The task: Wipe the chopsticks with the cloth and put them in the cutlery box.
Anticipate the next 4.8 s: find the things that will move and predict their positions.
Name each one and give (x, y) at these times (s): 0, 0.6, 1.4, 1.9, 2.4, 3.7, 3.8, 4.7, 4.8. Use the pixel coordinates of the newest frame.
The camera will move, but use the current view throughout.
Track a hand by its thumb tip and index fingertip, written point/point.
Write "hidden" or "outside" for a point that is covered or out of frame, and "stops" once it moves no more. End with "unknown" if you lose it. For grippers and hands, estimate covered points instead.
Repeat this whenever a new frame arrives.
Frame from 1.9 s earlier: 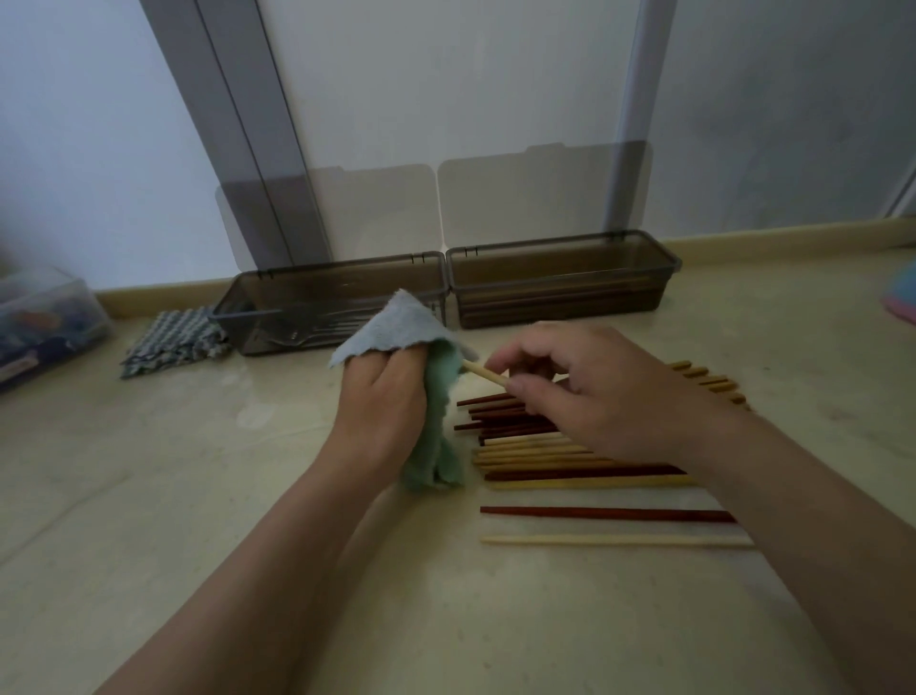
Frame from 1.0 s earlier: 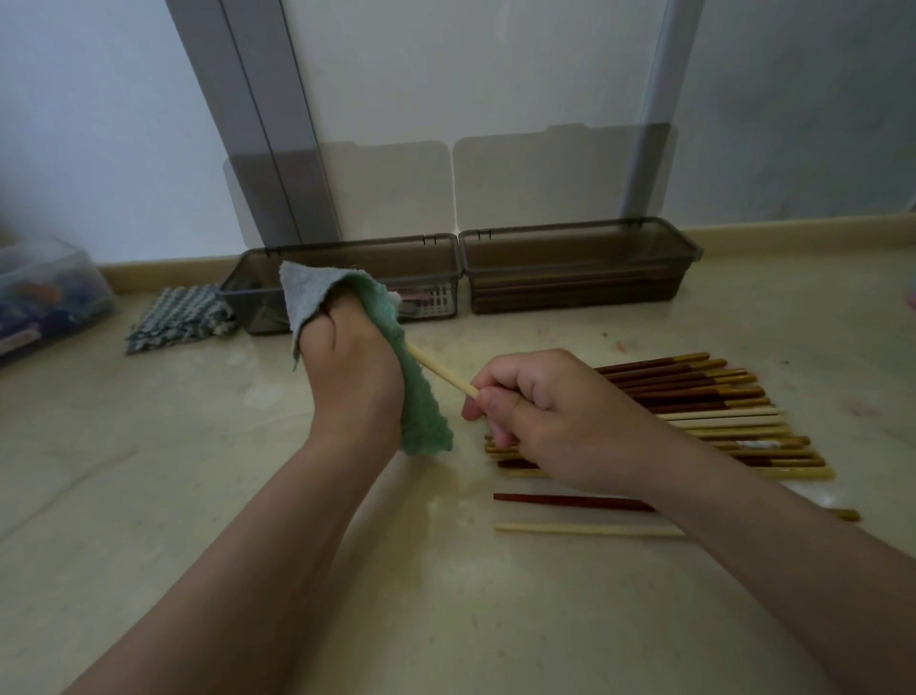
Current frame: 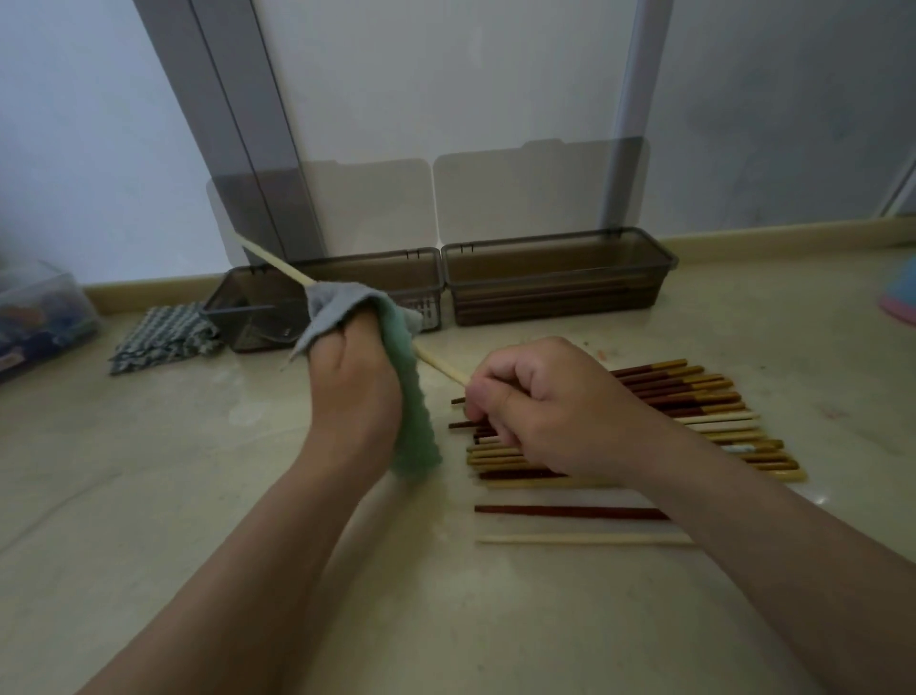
green and grey cloth: (389, 351) (508, 417) (416, 357) (414, 361) (399, 356) (443, 368) (486, 384) (462, 377) (460, 378)
pale wooden chopstick: (386, 332) (559, 331) (574, 271) hidden hidden hidden hidden hidden hidden
red chopstick with yellow end: hidden hidden (576, 374) (588, 384) (520, 359) (440, 336) (495, 360) (590, 269) (581, 260)
left hand: (375, 298)/(421, 321) (536, 394)/(557, 417) (434, 345)/(452, 345) (432, 344)/(443, 343) (378, 309)/(404, 330) (453, 331)/(483, 343) (496, 353)/(523, 365) (460, 352)/(465, 373) (458, 354)/(464, 371)
right hand: (461, 381)/(458, 418) (581, 275)/(555, 294) (590, 257)/(556, 245) (568, 383)/(553, 377) (502, 364)/(484, 369) (476, 329)/(472, 368) (489, 315)/(464, 347) (595, 272)/(556, 254) (593, 269)/(553, 254)

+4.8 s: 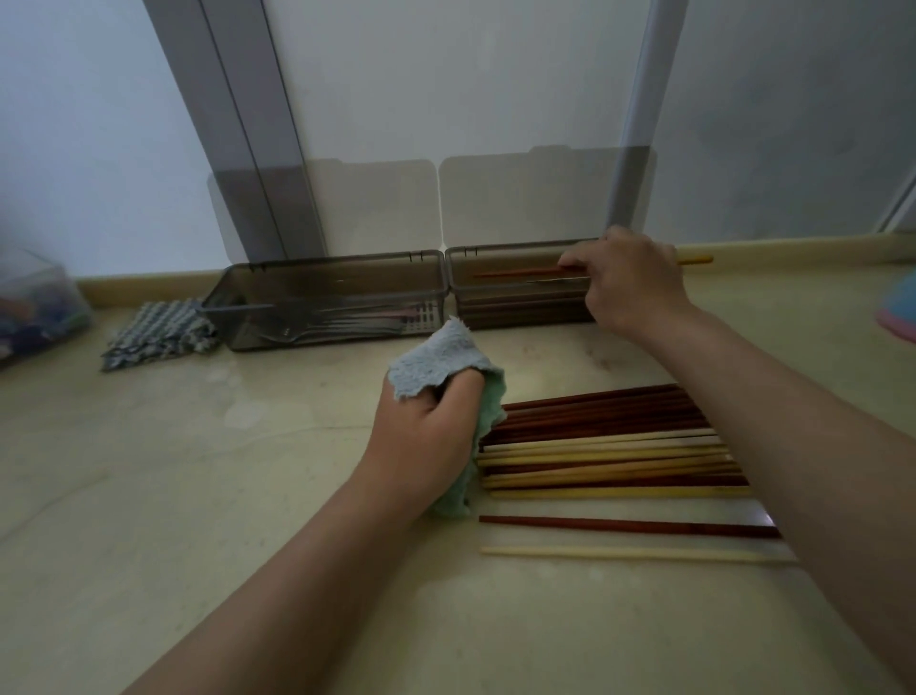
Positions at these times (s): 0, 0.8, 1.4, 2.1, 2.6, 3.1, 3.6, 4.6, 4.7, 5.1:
green and grey cloth: (467, 384) (450, 386) (433, 377) (446, 385) (451, 381) (512, 428) (521, 437) (449, 387) (451, 388) (442, 394)
red chopstick with yellow end: (615, 394) (602, 404) (546, 380) (504, 382) (455, 345) (519, 414) (544, 364) (579, 274) (580, 274) hidden
left hand: (466, 360)/(470, 377) (445, 350)/(449, 364) (408, 323)/(441, 337) (412, 330)/(444, 352) (420, 328)/(457, 345) (530, 388)/(535, 405) (539, 405)/(535, 430) (450, 338)/(452, 368) (449, 337)/(450, 366) (440, 337)/(443, 360)
right hand: (598, 276)/(558, 260) (578, 395)/(565, 393) (516, 376)/(511, 384) (473, 390)/(480, 407) (470, 400)/(470, 435) (510, 334)/(481, 362) (549, 318)/(524, 320) (588, 278)/(549, 269) (592, 272)/(555, 263) (575, 392)/(559, 387)

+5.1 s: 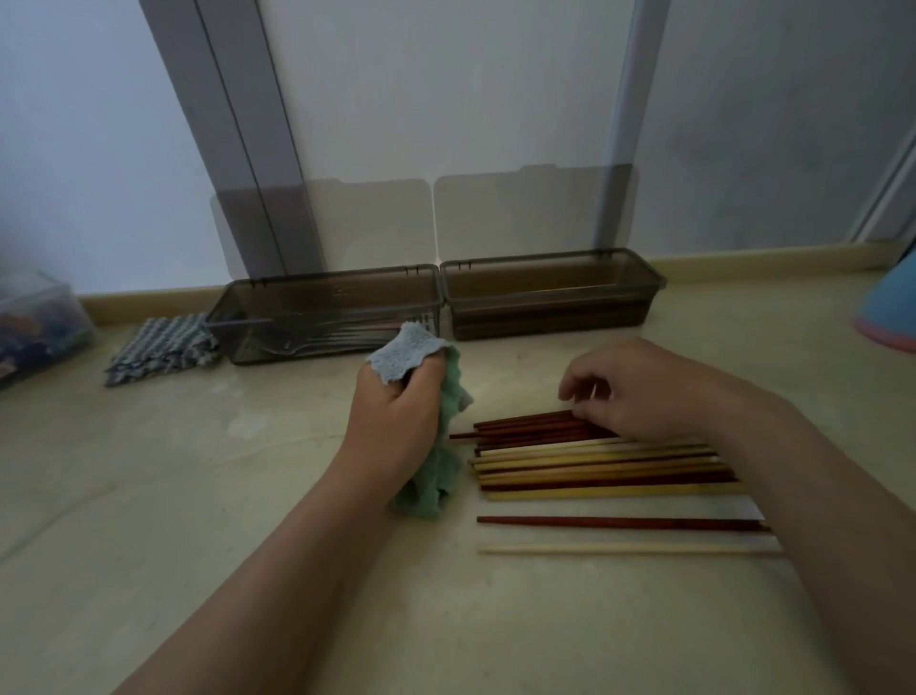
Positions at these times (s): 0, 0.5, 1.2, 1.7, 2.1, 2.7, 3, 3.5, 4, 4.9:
green and grey cloth: (441, 401) (444, 406) (452, 400) (454, 395) (491, 420) (517, 450) (517, 454) (488, 431) (486, 432) (452, 409)
red chopstick with yellow end: (594, 410) (573, 371) (493, 394) (434, 352) (489, 413) (528, 387) (551, 375) (584, 322) (561, 299) hidden
red chopstick with yellow end: hidden hidden hidden hidden hidden hidden hidden hidden (596, 415) (600, 364)
red chopstick with yellow end: (643, 523) (643, 523) (643, 523) (632, 501) stops
left hand: (438, 347)/(441, 369) (431, 342)/(453, 359) (424, 338)/(452, 363) (424, 339)/(452, 363) (507, 377)/(520, 394) (534, 421)/(532, 444) (539, 426)/(526, 450) (499, 393)/(487, 428) (494, 388)/(488, 421) (453, 346)/(478, 382)
right hand: (567, 398)/(552, 394) (542, 363)/(528, 371) (465, 391)/(461, 403) (468, 394)/(460, 419) (501, 339)/(486, 366) (525, 336)/(503, 345) (581, 304)/(560, 306) (575, 326)/(539, 294) (572, 294)/(532, 289) (567, 348)/(556, 354)

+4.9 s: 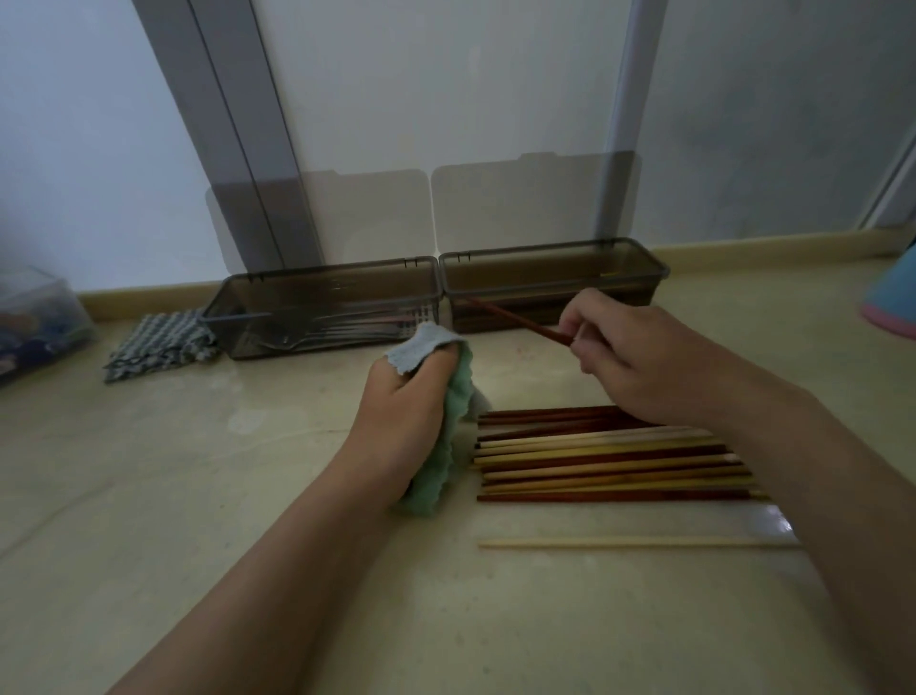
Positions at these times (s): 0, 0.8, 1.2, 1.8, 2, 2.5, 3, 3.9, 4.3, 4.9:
green and grey cloth: (451, 401) (446, 392) (433, 386) (501, 420) (502, 420) (505, 433) (492, 433) (469, 425) (454, 420) (416, 396)
red chopstick with yellow end: (601, 354) (496, 392) (431, 369) (492, 419) (491, 424) (512, 380) (604, 294) (557, 286) hidden hidden
red chopstick with yellow end: (586, 383) (586, 383) (586, 383) (586, 383) (586, 383) (586, 383) (586, 383) (586, 383) (573, 393) (533, 409)
left hand: (450, 337)/(477, 374) (421, 323)/(451, 355) (394, 319)/(430, 339) (519, 366)/(540, 373) (522, 368)/(542, 388) (531, 385)/(543, 402) (515, 384)/(515, 415) (483, 364)/(483, 392) (457, 345)/(473, 371) (386, 313)/(416, 332)
right hand: (567, 339)/(556, 345) (470, 388)/(463, 393) (461, 402)/(455, 428) (503, 329)/(460, 350) (503, 332)/(472, 348) (519, 329)/(495, 343) (606, 270)/(577, 268) (569, 284)/(544, 283) (572, 378)/(568, 383) (502, 391)/(500, 399)

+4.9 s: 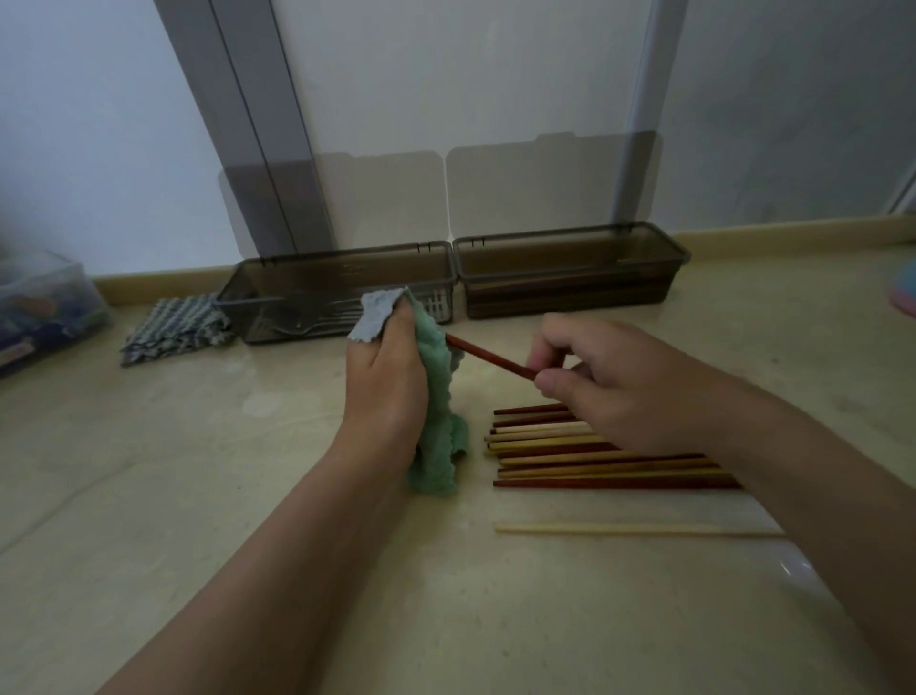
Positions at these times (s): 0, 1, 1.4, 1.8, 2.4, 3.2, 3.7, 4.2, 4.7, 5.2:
green and grey cloth: (432, 380) (486, 390) (541, 434) (470, 392) (465, 397) (461, 396) (446, 383) (434, 377) (458, 380) (457, 356)
red chopstick with yellow end: (565, 387) (473, 345) (564, 358) (612, 218) (581, 275) hidden hidden hidden hidden hidden
red chopstick with yellow end: hidden hidden hidden (609, 398) (609, 398) (610, 397) (558, 369) (512, 382) (515, 378) (576, 351)
left hand: (403, 295)/(433, 315) (502, 334)/(517, 352) (558, 391)/(562, 417) (471, 338)/(481, 357) (461, 337)/(468, 358) (457, 337)/(461, 361) (423, 306)/(446, 326) (397, 304)/(421, 318) (424, 300)/(458, 335) (425, 328)/(451, 297)
right hand: (521, 375)/(519, 384) (518, 304)/(496, 341) (597, 272)/(570, 284) (615, 216)/(582, 212) (602, 257)/(562, 264) (578, 379)/(576, 389) (521, 359)/(521, 362) (483, 374)/(484, 384) (476, 361)/(480, 371) (533, 327)/(533, 334)

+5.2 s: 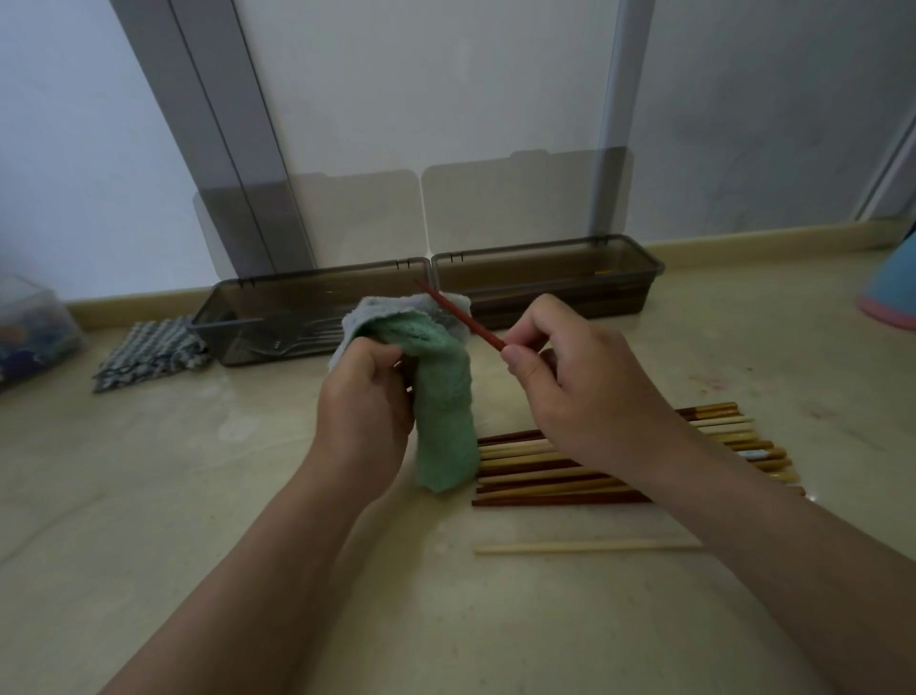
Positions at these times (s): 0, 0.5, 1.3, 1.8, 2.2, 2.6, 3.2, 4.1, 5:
green and grey cloth: (432, 375) (426, 382) (447, 391) (460, 390) (504, 458) (437, 417) (426, 419) (428, 417) (446, 410)
red chopstick with yellow end: (541, 373) (511, 385) (447, 363) (433, 333) (549, 360) (588, 278) hidden hidden hidden
red chopstick with yellow end: hidden hidden hidden hidden hidden (598, 423) (598, 423) (556, 380) (501, 383)
left hand: (398, 348)/(425, 316) (399, 307)/(433, 321) (422, 323)/(446, 345) (445, 329)/(467, 353) (544, 423)/(526, 456) (442, 344)/(448, 367) (429, 343)/(437, 373) (415, 325)/(435, 352) (424, 323)/(457, 359)
right hand: (506, 344)/(506, 352) (483, 374)/(485, 380) (469, 382)/(465, 413) (485, 371)/(488, 412) (581, 291)/(557, 305) (579, 269)/(551, 264) (579, 276)/(551, 274) (523, 371)/(514, 382) (466, 375)/(457, 376)

